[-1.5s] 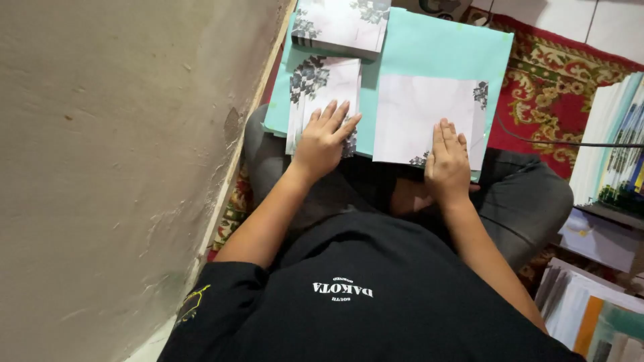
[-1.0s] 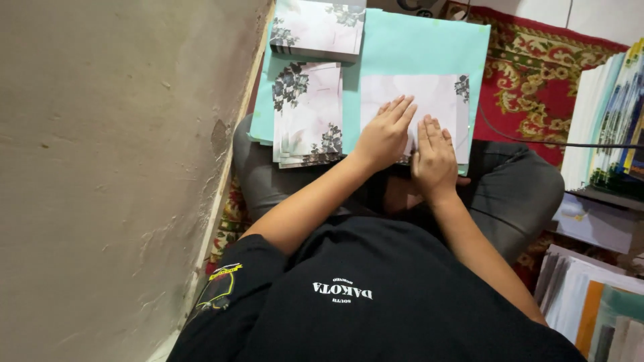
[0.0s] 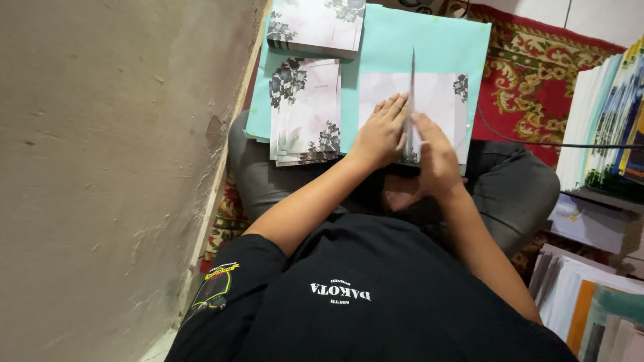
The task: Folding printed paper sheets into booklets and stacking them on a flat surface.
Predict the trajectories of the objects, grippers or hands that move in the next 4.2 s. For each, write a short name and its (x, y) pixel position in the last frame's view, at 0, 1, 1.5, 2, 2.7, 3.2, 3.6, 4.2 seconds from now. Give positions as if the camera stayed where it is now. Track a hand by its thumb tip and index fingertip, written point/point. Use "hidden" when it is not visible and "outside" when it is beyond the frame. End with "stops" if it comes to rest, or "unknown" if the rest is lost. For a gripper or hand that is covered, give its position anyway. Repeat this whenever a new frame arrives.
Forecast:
pink floral printed sheet: (409, 113) (381, 116) (380, 118) (381, 119) (381, 118) (381, 118) (383, 116) (384, 124)
left hand: (404, 132)/(410, 102) (403, 111)/(403, 78) (400, 110)/(404, 79) (399, 110)/(402, 80) (396, 106)/(400, 78) (400, 105)/(399, 78) (413, 107)/(412, 71) (396, 159)/(411, 144)
right hand: (425, 147)/(413, 116) (406, 151)/(404, 119) (406, 155)/(403, 122) (407, 143)/(403, 111) (404, 132)/(406, 102) (405, 106)/(407, 76) (408, 158)/(409, 124) (419, 128)/(413, 108)

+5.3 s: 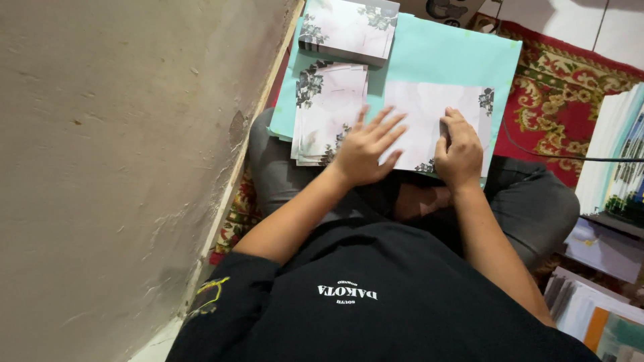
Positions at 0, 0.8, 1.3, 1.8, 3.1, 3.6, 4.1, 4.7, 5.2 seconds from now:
pink floral printed sheet: (324, 119) (292, 119) (292, 119) (292, 119) (292, 119) (292, 119) (292, 119) (294, 115) hidden
pink floral printed sheet: (433, 129) (434, 126) (438, 124) (409, 126) (404, 126) (404, 125) (409, 124) (358, 133) (299, 117)
loose pile of folded floral cards: (332, 109) (332, 109) (332, 109) (332, 109) (332, 109) (332, 109) (332, 109) (332, 109) (298, 121)
left hand: (404, 151)/(409, 125) (434, 146)/(435, 110) (431, 144)/(436, 109) (394, 114)/(383, 82) (424, 107)/(429, 80) (431, 120)/(437, 95) (410, 161)/(419, 146) (323, 147)/(314, 140) (296, 128)/(273, 105)
right hand: (445, 136)/(441, 120) (460, 144)/(489, 126) (465, 138)/(471, 119) (428, 163)/(427, 134) (436, 122)/(438, 90) (432, 160)/(433, 126) (441, 131)/(441, 112) (372, 129)/(384, 104) (312, 125)/(335, 92)

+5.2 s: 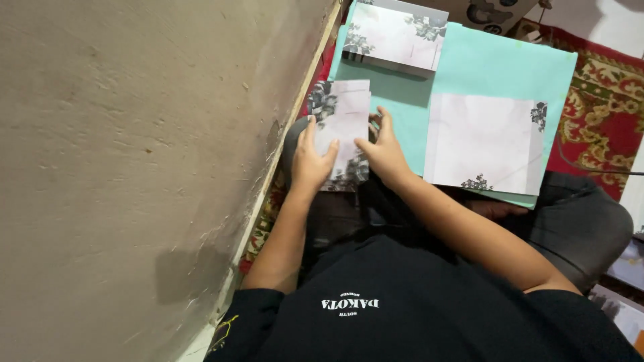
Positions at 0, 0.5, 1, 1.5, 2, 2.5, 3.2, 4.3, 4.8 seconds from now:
loose pile of folded floral cards: (338, 135) (324, 160) (376, 108) (387, 127) (381, 137) (375, 131) (380, 124) (396, 36) (385, 79)
thick stack of folded floral cards: (394, 38) (394, 38) (394, 38) (394, 38) (394, 38) (394, 38) (394, 38) (396, 40) (386, 64)
left hand: (336, 143)/(313, 118) (320, 162)/(296, 144) (312, 114)/(328, 96) (349, 147)/(332, 119) (348, 143)/(324, 104) (349, 136)/(336, 116) (347, 138)/(328, 115) (371, 25)/(343, 15) (354, 74)/(330, 45)
right hand: (355, 141)/(379, 106) (350, 165)/(364, 134) (401, 130)/(400, 125) (426, 130)/(442, 96) (428, 144)/(434, 107) (404, 139)/(409, 124) (407, 138)/(415, 117) (425, 29)/(438, 37) (411, 69)/(423, 50)

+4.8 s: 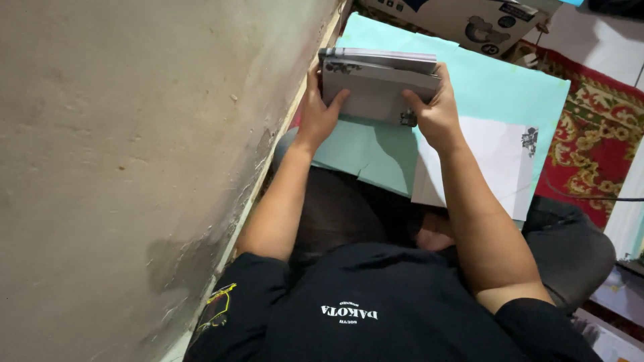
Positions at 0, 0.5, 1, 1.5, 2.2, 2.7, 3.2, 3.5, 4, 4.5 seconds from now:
thick stack of folded floral cards: (379, 80) (362, 115) (365, 114) (369, 117) (368, 116) (374, 103) (392, 52) (391, 53) stops
left hand: (347, 88)/(324, 57) (340, 132)/(320, 93) (340, 134)/(303, 100) (337, 136)/(310, 103) (336, 133)/(311, 105) (344, 119)/(318, 84) (368, 49)/(340, 42) (356, 42)/(338, 24) (354, 36)/(341, 28) (394, 113)/(404, 93)
right hand: (404, 88)/(417, 69) (386, 133)/(400, 96) (385, 138)/(398, 108) (390, 134)/(400, 113) (389, 130)/(404, 115) (395, 124)/(411, 110) (410, 67)/(420, 77) (424, 53)/(428, 62) (419, 66)/(444, 57) (474, 143)/(501, 113)

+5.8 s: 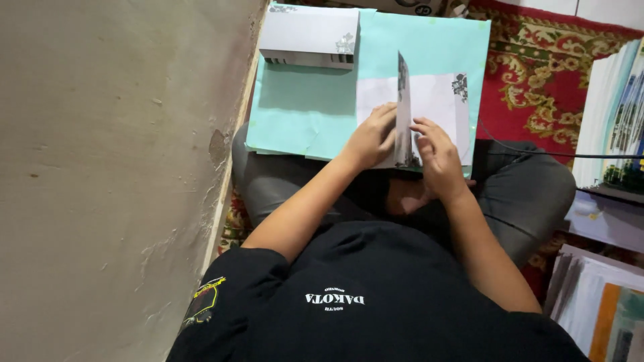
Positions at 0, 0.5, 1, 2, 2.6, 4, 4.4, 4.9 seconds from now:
pink floral printed sheet: (404, 117) (380, 122) (380, 123) (379, 122) (379, 122) (326, 114) (306, 124) (306, 124)
left hand: (398, 130)/(407, 107) (384, 110)/(381, 76) (403, 111)/(401, 82) (398, 111)/(400, 80) (397, 111)/(399, 82) (339, 152)/(350, 136) (359, 149)/(363, 127) (413, 139)/(413, 109)
right hand: (421, 138)/(411, 125) (409, 150)/(404, 131) (412, 149)/(402, 118) (409, 157)/(402, 126) (407, 149)/(406, 114) (415, 139)/(425, 129) (416, 140)/(425, 130) (421, 145)/(456, 120)

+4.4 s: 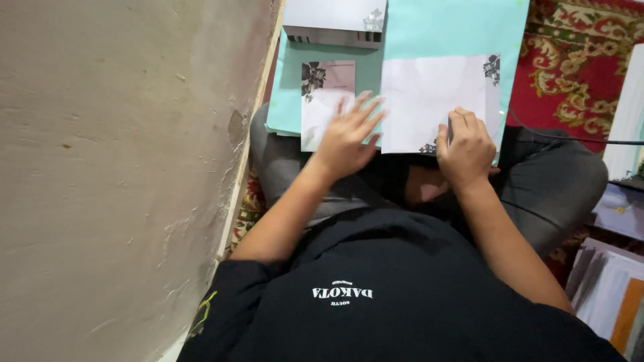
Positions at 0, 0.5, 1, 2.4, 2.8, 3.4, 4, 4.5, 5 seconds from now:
pink floral printed sheet: (440, 105) (440, 105) (455, 95) (403, 106) (399, 110) (392, 106) (393, 110) (401, 115) (397, 112)
left hand: (382, 133)/(387, 111) (437, 125)/(439, 93) (437, 126)/(437, 93) (426, 98)/(426, 65) (425, 86)/(427, 58) (420, 95)/(424, 67) (424, 98)/(424, 67) (432, 96)/(424, 67) (435, 90)/(430, 57)
right hand: (441, 126)/(451, 116) (445, 131)/(485, 106) (459, 126)/(490, 90) (435, 137)/(428, 117) (434, 144)/(429, 114) (434, 109)/(430, 74) (432, 95)/(428, 60) (436, 141)/(434, 105) (434, 141)/(433, 106)

